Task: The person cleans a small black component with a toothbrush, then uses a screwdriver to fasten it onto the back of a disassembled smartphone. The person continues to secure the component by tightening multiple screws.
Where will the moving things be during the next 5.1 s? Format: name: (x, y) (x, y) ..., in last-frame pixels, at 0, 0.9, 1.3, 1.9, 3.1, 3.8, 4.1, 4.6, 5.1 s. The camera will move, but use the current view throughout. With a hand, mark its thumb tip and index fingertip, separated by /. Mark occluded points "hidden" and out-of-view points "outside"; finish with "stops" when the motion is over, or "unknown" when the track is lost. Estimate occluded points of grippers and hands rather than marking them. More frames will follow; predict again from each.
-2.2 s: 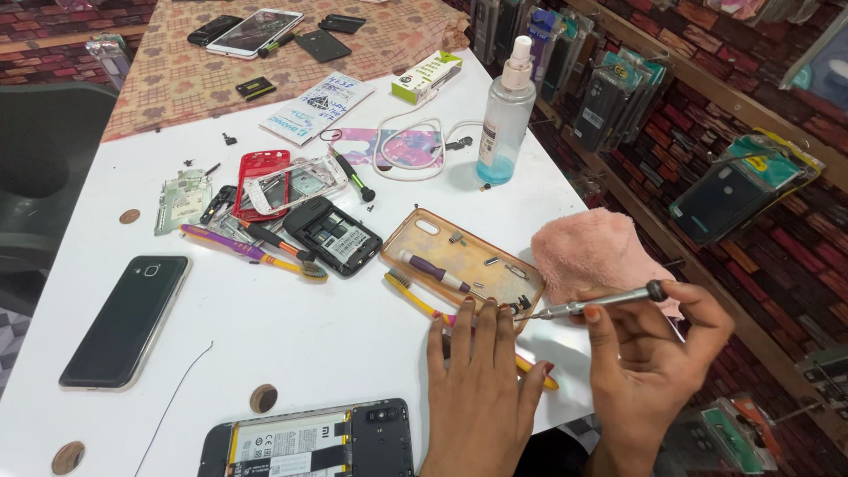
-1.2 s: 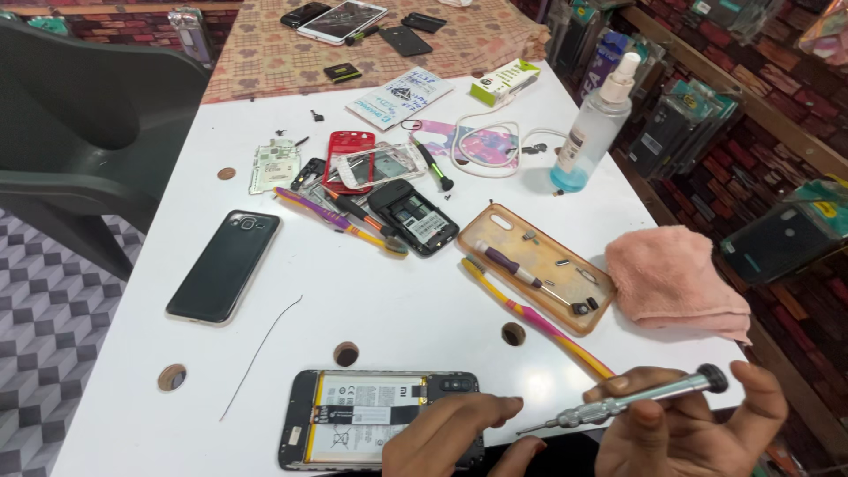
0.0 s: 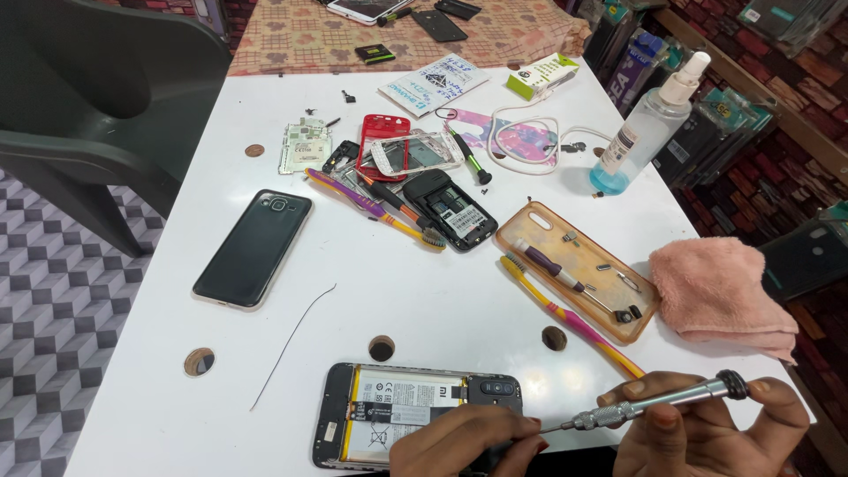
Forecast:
silver precision screwdriver: (649, 404) (652, 406) (654, 407) (597, 424) (572, 440) (572, 439) (576, 437) (590, 435) (588, 435)
left hand: (539, 442)/(527, 432) (539, 442)/(527, 432) (490, 425)/(494, 402) (472, 446)/(467, 405) (460, 429)/(469, 395) (461, 432)/(468, 393) (467, 434)/(470, 393) (476, 453)/(463, 418) (471, 444)/(462, 430)
right hand: (668, 387)/(738, 384) (668, 389)/(733, 387) (670, 376)/(745, 375) (682, 400)/(588, 405) (637, 420)/(550, 423) (632, 424)/(548, 427) (644, 419)/(554, 424) (674, 417)/(580, 418) (675, 412)/(580, 415)

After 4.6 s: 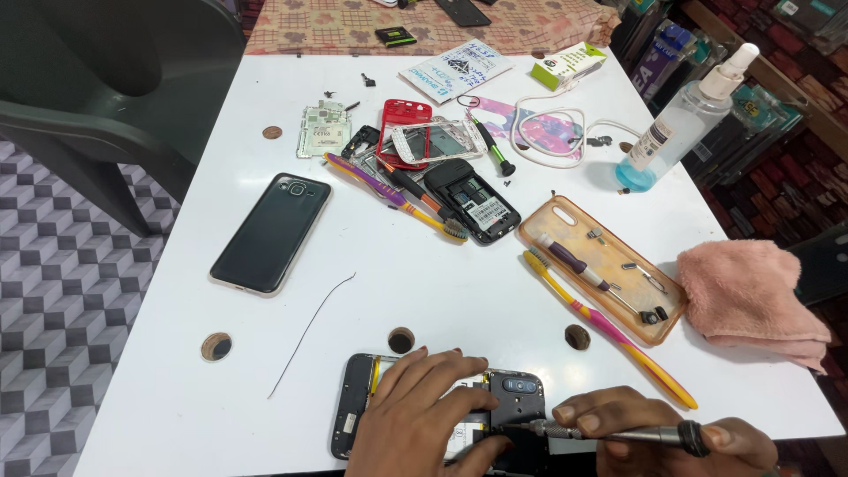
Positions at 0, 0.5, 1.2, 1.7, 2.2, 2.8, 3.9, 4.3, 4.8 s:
silver precision screwdriver: (612, 433) (611, 433) (608, 430) (610, 429) (605, 428) (597, 424) (579, 420) (567, 417) (553, 430)
left hand: (498, 446)/(485, 410) (493, 436)/(484, 422) (491, 435)/(482, 426) (492, 434)/(483, 428) (492, 433)/(483, 426) (511, 462)/(492, 404) (509, 446)/(493, 406) (509, 442)/(491, 405) (500, 441)/(491, 404)
right hand: (702, 419)/(601, 415) (704, 414)/(603, 412) (695, 408)/(597, 405) (700, 410)/(600, 412) (693, 412)/(591, 413) (666, 401)/(569, 415) (636, 386)/(566, 402) (614, 391)/(567, 388) (612, 416)/(527, 423)

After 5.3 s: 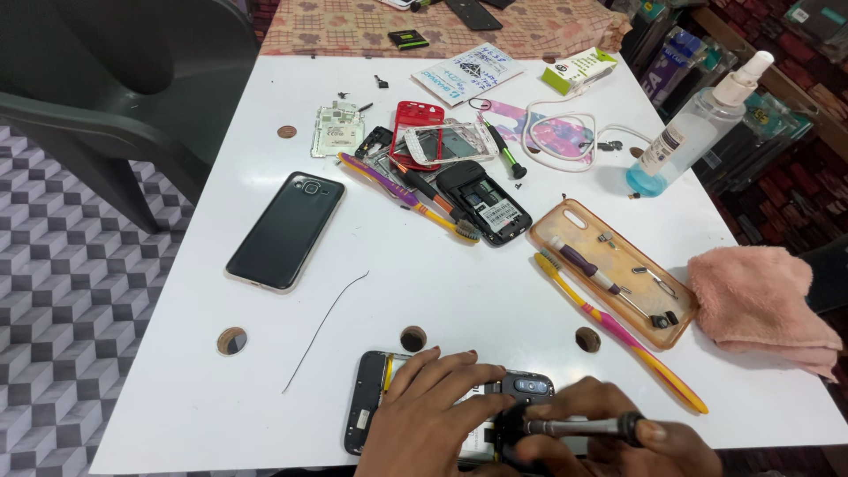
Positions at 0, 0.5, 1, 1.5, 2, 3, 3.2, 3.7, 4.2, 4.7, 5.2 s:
silver precision screwdriver: (575, 427) (567, 416) (562, 474) (555, 407) (622, 355) (613, 387) (610, 398) (625, 372) (606, 378) (589, 378) (591, 352)
opened black smartphone with exposed battery: (450, 412) (448, 414) (452, 416) (455, 415) (446, 406) (441, 396) stops
left hand: (509, 454)/(500, 406) (513, 476)/(497, 404) outside/(504, 408) outside/(507, 403) (523, 469)/(493, 394) (515, 444)/(490, 384) (513, 443)/(489, 386) (512, 445)/(483, 410) (511, 448)/(480, 413) (508, 450)/(479, 414) (513, 443)/(482, 405)
right hand: (651, 397)/(550, 400) (582, 427)/(642, 380) outside/(514, 432) (531, 431)/(600, 395) (608, 378)/(695, 326) (593, 401)/(678, 357) (579, 414)/(660, 372) (593, 382)/(696, 349) (587, 397)/(675, 354) (564, 397)/(637, 360) (568, 374)/(646, 315)

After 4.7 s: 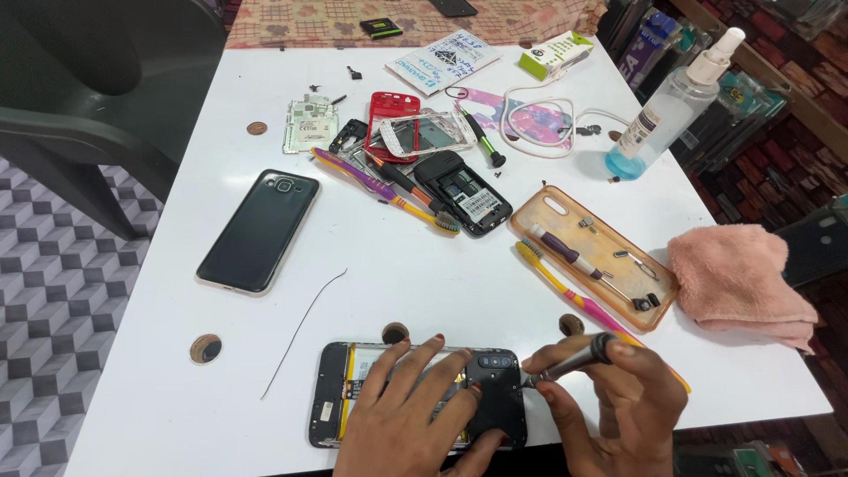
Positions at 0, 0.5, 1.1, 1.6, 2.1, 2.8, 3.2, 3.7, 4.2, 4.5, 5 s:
silver precision screwdriver: (570, 362) (572, 336) (567, 352) (574, 358) (576, 362) (581, 360) (582, 359) (591, 348) (697, 307) (719, 303) (709, 303)
left hand: (494, 438)/(464, 405) (498, 431)/(467, 396) (496, 433)/(468, 397) (497, 434)/(483, 390) (524, 455)/(499, 397) (527, 454)/(496, 398) (527, 453)/(496, 396) (526, 453)/(497, 399) (524, 448)/(493, 400) stops
right hand: (547, 382)/(616, 341) (551, 359)/(624, 296) (538, 377)/(604, 324) (546, 393)/(611, 334) (530, 382)/(611, 334) (540, 401)/(623, 348) (549, 387)/(637, 335) (565, 372)/(644, 315) (664, 313)/(774, 297) (695, 309)/(806, 307) (680, 316)/(782, 293)

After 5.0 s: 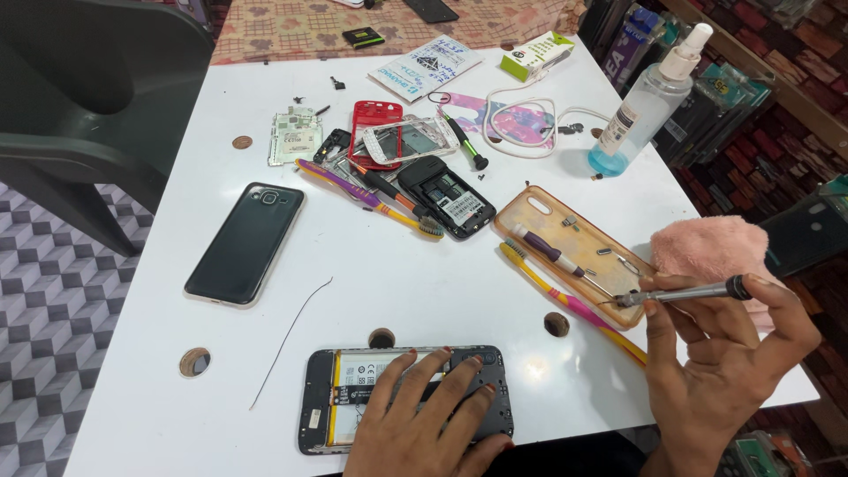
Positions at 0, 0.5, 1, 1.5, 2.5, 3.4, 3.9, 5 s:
silver precision screwdriver: (678, 294) (676, 295) (705, 295) (799, 319) (834, 336) (804, 333) (750, 341) (655, 324)
tan phone case holding small parts and a tool: (575, 256) (575, 256) (575, 256) (582, 259) (563, 259) (403, 258) (403, 238) (441, 299)
left hand: (506, 442)/(478, 404) (507, 442)/(477, 404) (506, 428)/(481, 397) (624, 338)/(621, 311) (565, 346)/(560, 318) (365, 296)/(361, 279) (430, 285)/(375, 250) (408, 351)/(425, 263)
right hand: (653, 308)/(744, 282) (646, 304)/(675, 330) (672, 302)/(782, 291) (755, 322)/outside (785, 338)/outside (759, 330)/outside (713, 331)/outside (627, 325)/(732, 314)

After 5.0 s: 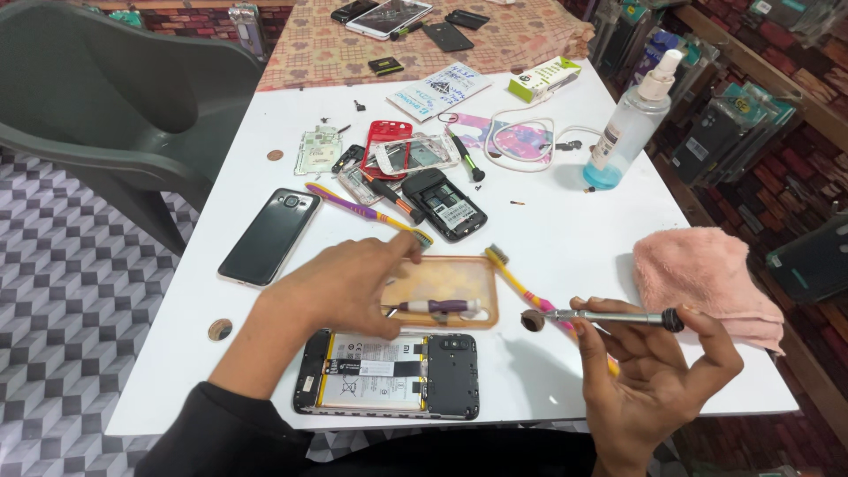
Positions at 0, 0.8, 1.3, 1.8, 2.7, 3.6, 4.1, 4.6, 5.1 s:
silver precision screwdriver: (610, 317) (537, 331) (546, 332) (568, 332) (612, 337) (535, 329) (546, 328) (534, 364) (507, 361)
tan phone case holding small parts and a tool: (427, 291) (439, 299) (438, 271) (452, 260) (508, 288) (457, 299) (456, 299) stops
left hand: (391, 333)/(413, 257) (414, 334)/(432, 261) (423, 313)/(425, 240) (454, 301)/(440, 215) (465, 302)/(473, 283) (451, 325)/(441, 309) (448, 316)/(445, 310) (404, 422)/(408, 341) (431, 443)/(427, 356)
right hand: (587, 318)/(674, 307) (540, 335)/(599, 333) (550, 332)/(611, 334) (572, 333)/(640, 344) (611, 340)/(684, 352) (541, 338)/(592, 328) (555, 331)/(602, 325) (542, 365)/(602, 344) (515, 366)/(564, 335)

